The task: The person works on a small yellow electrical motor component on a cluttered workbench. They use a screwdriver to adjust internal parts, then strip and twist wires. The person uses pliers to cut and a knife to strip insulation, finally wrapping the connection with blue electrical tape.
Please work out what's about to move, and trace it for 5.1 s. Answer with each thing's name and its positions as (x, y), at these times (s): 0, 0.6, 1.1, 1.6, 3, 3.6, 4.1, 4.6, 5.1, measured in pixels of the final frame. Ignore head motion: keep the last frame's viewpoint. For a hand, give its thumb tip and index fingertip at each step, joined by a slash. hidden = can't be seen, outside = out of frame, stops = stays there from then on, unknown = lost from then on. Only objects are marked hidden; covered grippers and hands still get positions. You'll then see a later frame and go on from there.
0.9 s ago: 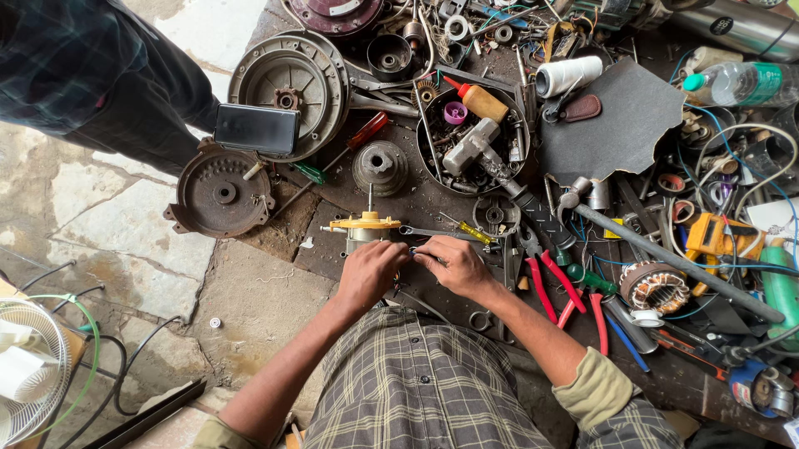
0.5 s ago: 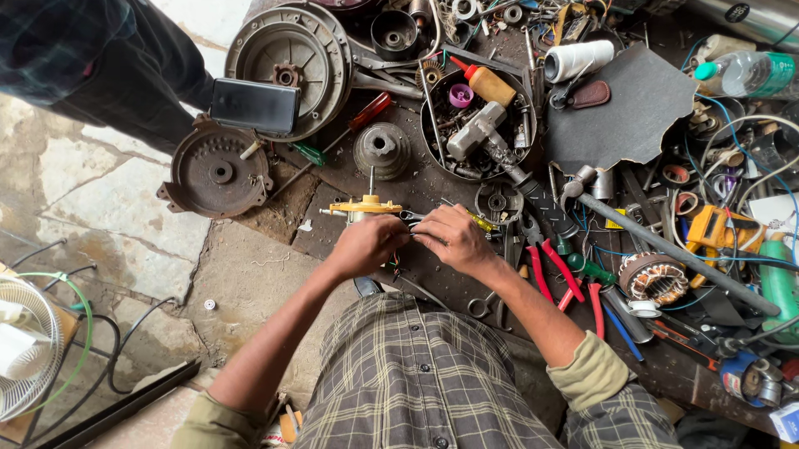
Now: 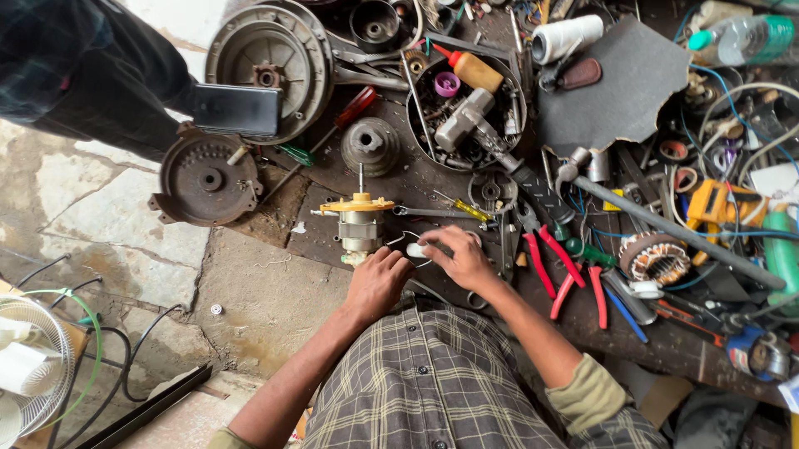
small white cylindrical capacitor with wires: (417, 251) (426, 241) (428, 236) (442, 235) (431, 216) stops
roll of blue electrical tape: (472, 239) (472, 239) (472, 239) (472, 239) (469, 283) (455, 283) (444, 257) (433, 247) (440, 250)
large metal scissors: (497, 267) (497, 267) (497, 267) (497, 267) (497, 267) (497, 267) (512, 269) (544, 288) (577, 271)
left hand: (413, 275)/(407, 269) (408, 249)/(402, 247) (407, 255)/(403, 246) (424, 250)/(432, 230) (468, 289)/(469, 294) (459, 296)/(461, 274) (451, 281)/(449, 236) (436, 275)/(440, 227) (439, 278)/(451, 231)
right hand: (421, 250)/(423, 239) (425, 250)/(422, 243) (423, 252)/(417, 244) (487, 250)/(488, 236) (483, 227)/(486, 226) (494, 238)/(495, 236) (508, 302)/(522, 265) (548, 326)/(541, 304) (574, 317)/(578, 267)

